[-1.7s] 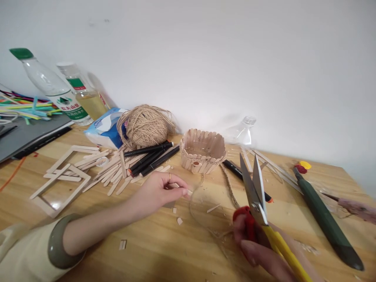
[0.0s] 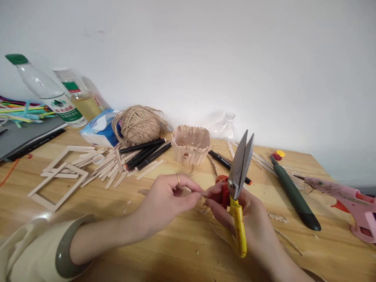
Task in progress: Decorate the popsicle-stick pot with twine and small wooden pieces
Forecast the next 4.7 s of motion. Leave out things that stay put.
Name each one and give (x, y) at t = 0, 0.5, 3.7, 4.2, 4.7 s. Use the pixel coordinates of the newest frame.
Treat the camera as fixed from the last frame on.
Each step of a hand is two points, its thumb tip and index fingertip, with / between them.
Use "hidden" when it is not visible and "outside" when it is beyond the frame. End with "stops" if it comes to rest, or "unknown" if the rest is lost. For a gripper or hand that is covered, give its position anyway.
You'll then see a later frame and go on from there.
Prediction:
scissors with red and yellow handles: (233, 189) (244, 183) (260, 180) (257, 183) (250, 187)
tiny wooden chip: (204, 195) hidden (174, 201) (174, 201) hidden
short popsicle stick piece: hidden hidden (170, 165) (189, 198) (205, 225)
left hand: (198, 193)/(202, 194) (167, 197)/(171, 197) (169, 168)/(166, 186) unknown
right hand: (207, 198)/(211, 196) (216, 196)/(220, 193) (242, 193)/(236, 195) (239, 196)/(238, 203) (236, 201)/(233, 208)

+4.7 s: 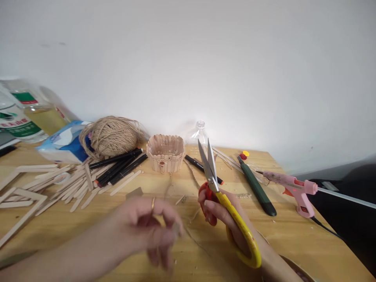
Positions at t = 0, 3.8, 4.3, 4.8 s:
short popsicle stick piece: (178, 229) (173, 202) (171, 202) (172, 193)
left hand: (162, 231)/(166, 233) (180, 199)/(171, 203) (176, 199)/(169, 201) (173, 194)/(168, 201)

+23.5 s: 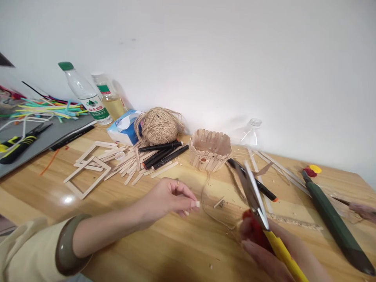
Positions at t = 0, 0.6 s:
scissors with red and yellow handles: (261, 218) (253, 208)
short popsicle stick piece: (196, 204) (221, 219)
left hand: (200, 203)/(197, 205) (219, 218)/(219, 220)
right hand: (231, 232)/(234, 233) (221, 221)/(228, 219)

